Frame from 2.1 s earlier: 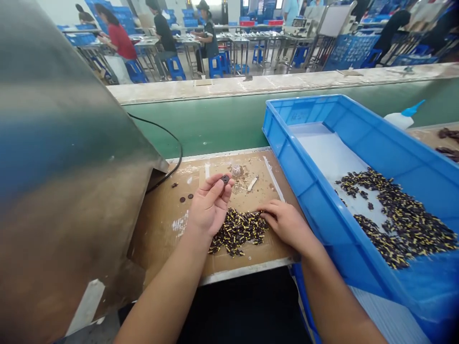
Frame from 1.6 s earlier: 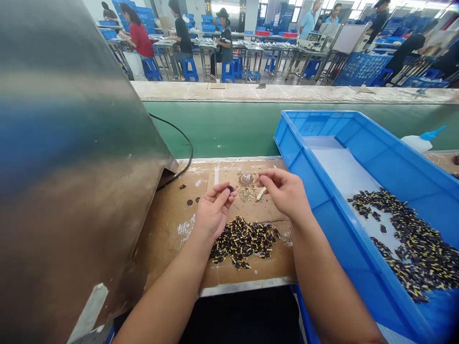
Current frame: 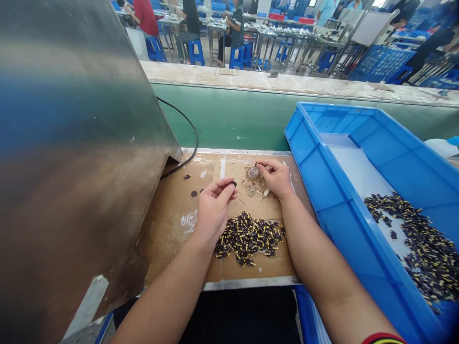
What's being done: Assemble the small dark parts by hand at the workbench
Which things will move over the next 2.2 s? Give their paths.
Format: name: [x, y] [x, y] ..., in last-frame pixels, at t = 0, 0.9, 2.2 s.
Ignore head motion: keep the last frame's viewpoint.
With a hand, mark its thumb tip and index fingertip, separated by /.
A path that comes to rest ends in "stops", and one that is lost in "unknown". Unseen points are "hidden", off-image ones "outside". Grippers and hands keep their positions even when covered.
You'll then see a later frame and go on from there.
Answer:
small black and yellow part: [256, 163] [265, 175] [243, 185]
right hand: [258, 166]/[256, 163] [267, 174]/[267, 169] [246, 191]/[243, 183]

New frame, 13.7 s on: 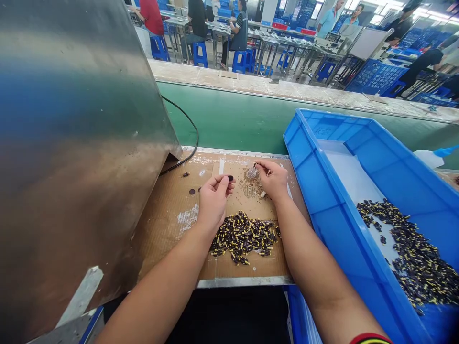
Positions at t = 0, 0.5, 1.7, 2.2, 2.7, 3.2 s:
small black and yellow part: [255, 164] [254, 165] [250, 175] [238, 177] [238, 177] [233, 179]
right hand: [258, 166]/[254, 163] [257, 167]/[253, 165] [252, 174]/[252, 170] [241, 184]/[241, 175] [241, 184]/[239, 175] [237, 186]/[233, 176]

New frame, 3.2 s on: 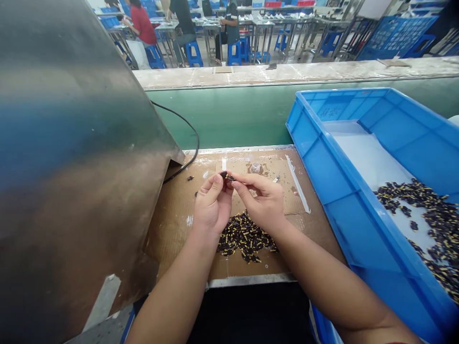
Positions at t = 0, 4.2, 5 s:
left hand: [222, 176]/[222, 175] [232, 265]/[234, 262] [240, 178]/[237, 177]
right hand: [236, 186]/[230, 176] [301, 288]/[296, 287] [297, 193]/[294, 193]

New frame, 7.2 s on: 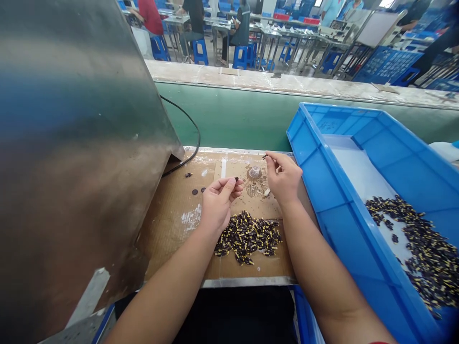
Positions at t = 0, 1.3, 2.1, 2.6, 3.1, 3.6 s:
small black and yellow part: [265, 156] [239, 181] [239, 183] [238, 182] [242, 182] [244, 180]
left hand: [236, 179]/[235, 181] [230, 177]/[229, 177] [231, 178]/[229, 178] [232, 179]/[231, 179] [235, 182]/[235, 180] [230, 183]/[234, 171]
right hand: [269, 159]/[263, 155] [242, 190]/[241, 183] [242, 191]/[241, 185] [242, 190]/[240, 183] [246, 189]/[243, 184] [249, 186]/[246, 180]

